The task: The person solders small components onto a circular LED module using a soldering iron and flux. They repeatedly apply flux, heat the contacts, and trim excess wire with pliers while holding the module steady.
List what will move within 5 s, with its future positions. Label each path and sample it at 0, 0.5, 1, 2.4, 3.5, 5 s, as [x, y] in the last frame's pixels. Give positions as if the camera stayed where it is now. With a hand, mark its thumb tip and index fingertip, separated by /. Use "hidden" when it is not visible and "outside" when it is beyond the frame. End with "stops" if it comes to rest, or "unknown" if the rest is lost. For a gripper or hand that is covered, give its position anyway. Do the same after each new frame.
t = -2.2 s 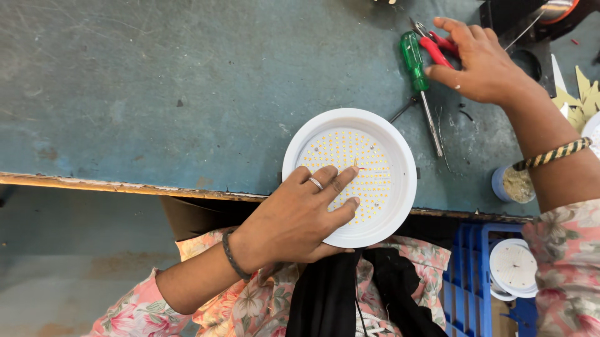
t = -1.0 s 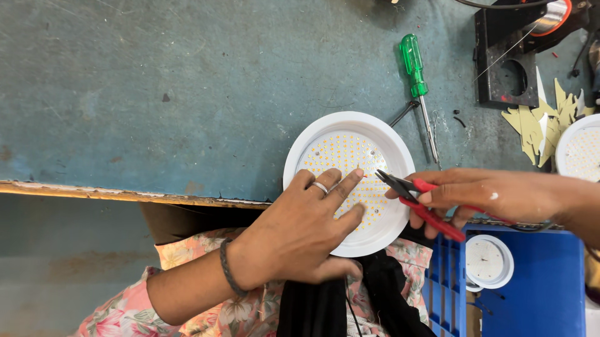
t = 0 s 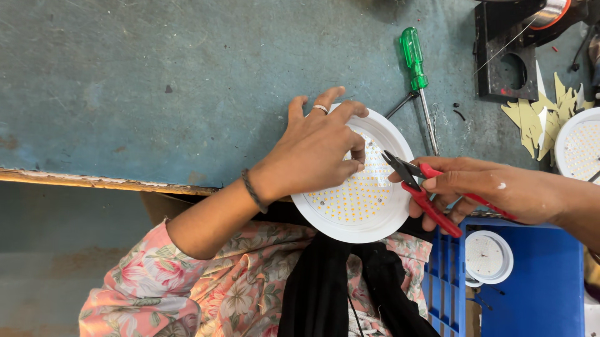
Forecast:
round white LED module: [350, 173] [348, 173] [348, 174] [348, 174] [351, 174] [339, 183]
red-handled cutting pliers: [425, 185] [419, 188] [409, 190] [406, 191] [431, 105] [414, 192]
left hand: [354, 170]/[354, 167] [347, 169]/[345, 168] [346, 170]/[348, 168] [345, 172]/[348, 170] [341, 222]/[331, 191] [363, 235]/[341, 179]
right hand: [427, 180]/[410, 192] [418, 179]/[404, 189] [404, 184]/[392, 192] [397, 188]/[395, 204] [427, 123]/[409, 73] [415, 200]/[389, 169]

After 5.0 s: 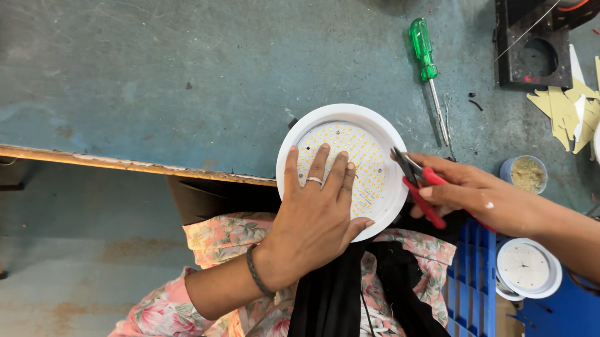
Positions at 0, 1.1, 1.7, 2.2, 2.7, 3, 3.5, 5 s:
red-handled cutting pliers: [424, 183] [417, 187] [417, 187] [417, 186] [418, 185] [417, 185] [466, 111] [416, 192]
right hand: [424, 190]/[399, 161] [411, 183]/[407, 196] [411, 184]/[400, 186] [412, 186]/[393, 179] [413, 186]/[396, 172] [411, 188]/[395, 176] [461, 106]/[435, 102] [411, 194]/[396, 195]

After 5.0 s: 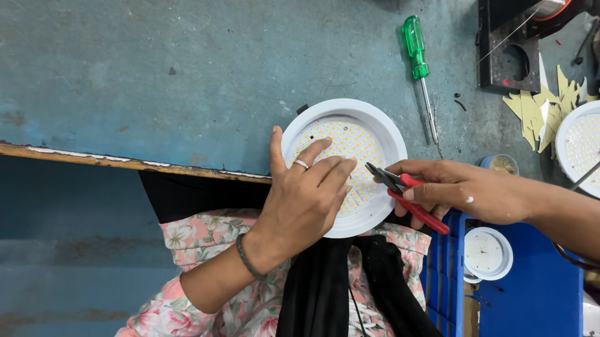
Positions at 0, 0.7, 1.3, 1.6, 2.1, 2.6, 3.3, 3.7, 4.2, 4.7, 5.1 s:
red-handled cutting pliers: [405, 189] [406, 190] [402, 195] [403, 192] [403, 191] [402, 190] [450, 106] [359, 26] [352, 32] stops
left hand: [345, 190]/[349, 165] [347, 193]/[358, 166] [342, 192]/[349, 172] [342, 191]/[351, 169] [341, 192]/[350, 168] [339, 191]/[349, 169] [345, 193]/[349, 174] [322, 185]/[332, 177] [323, 183]/[332, 170] [322, 181]/[334, 170] [329, 190]/[350, 170]
right hand: [402, 191]/[385, 191] [408, 189]/[390, 191] [402, 191]/[389, 198] [403, 192]/[385, 188] [403, 188]/[387, 185] [394, 193]/[386, 195] [436, 113]/[438, 107] [353, 50]/[334, 17] [416, 156]/[431, 112] [373, 182]/[390, 147] [379, 159]/[383, 118]

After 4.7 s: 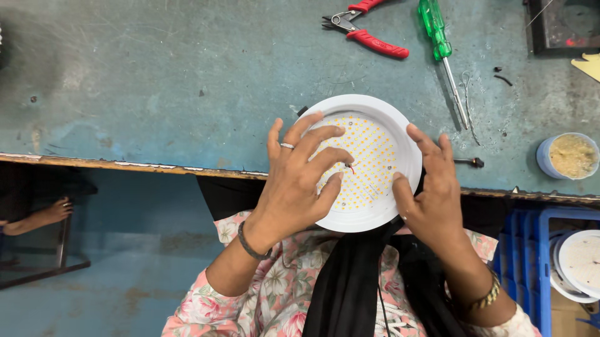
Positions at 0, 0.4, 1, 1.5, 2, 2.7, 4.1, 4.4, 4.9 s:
round white LED module: [353, 163] [353, 171] [361, 134] [362, 155] [361, 150] [356, 151] [341, 134] [350, 134] [358, 137]
left hand: [337, 176]/[346, 164] [347, 185]/[365, 164] [352, 120]/[349, 115] [346, 155]/[341, 153] [345, 153]/[337, 148] [338, 155]/[337, 148] [333, 144]/[327, 146] [338, 141]/[335, 138] [335, 138]/[344, 130]
right hand: [399, 175]/[413, 136] [402, 150]/[399, 106] [407, 126]/[448, 63] [411, 146]/[445, 69] [404, 146]/[440, 92] [402, 136]/[434, 75] [354, 134]/[338, 130] [399, 99]/[389, 87] [402, 143]/[405, 107]

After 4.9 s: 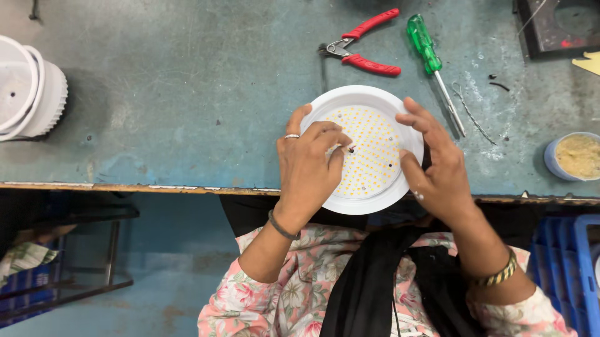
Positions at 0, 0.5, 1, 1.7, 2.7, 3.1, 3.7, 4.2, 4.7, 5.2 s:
round white LED module: [361, 150] [361, 160] [363, 160] [363, 161] [390, 164] [412, 166] stops
small blue cup of flux: [575, 157] [575, 157] [575, 157] [575, 157] [575, 157] [585, 164] [438, 168] [434, 165] [436, 165] [468, 157]
left hand: [339, 152]/[347, 144] [355, 166]/[350, 163] [353, 168]/[348, 166] [350, 167]/[346, 166] [381, 171]/[379, 166] [400, 172]/[397, 168] stops
right hand: [404, 153]/[402, 119] [409, 156]/[397, 122] [411, 158]/[400, 124] [407, 158]/[400, 124] [550, 189]/outside [535, 185]/outside [438, 198]/[507, 120] [438, 192]/[513, 115] [441, 195]/[528, 114] [468, 196]/outside

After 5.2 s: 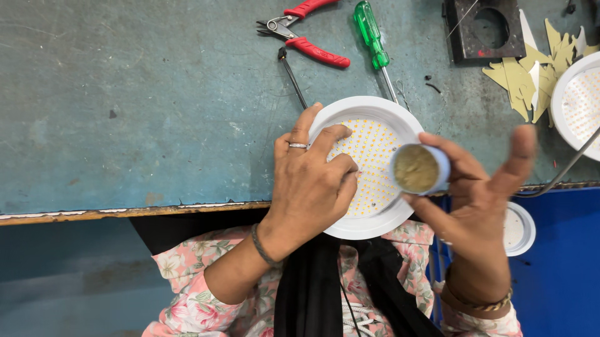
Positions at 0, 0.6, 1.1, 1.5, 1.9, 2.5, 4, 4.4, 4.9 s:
small blue cup of flux: [420, 168] [471, 144] [481, 118] stops
blue soldering iron: hidden hidden hidden hidden outside [538, 149] [541, 168] [556, 161] [546, 155]
left hand: [351, 175]/[349, 171] [347, 176]/[343, 175] stops
right hand: [407, 195]/[521, 133] [449, 163]/[545, 133] [535, 86]/[585, 63] unknown

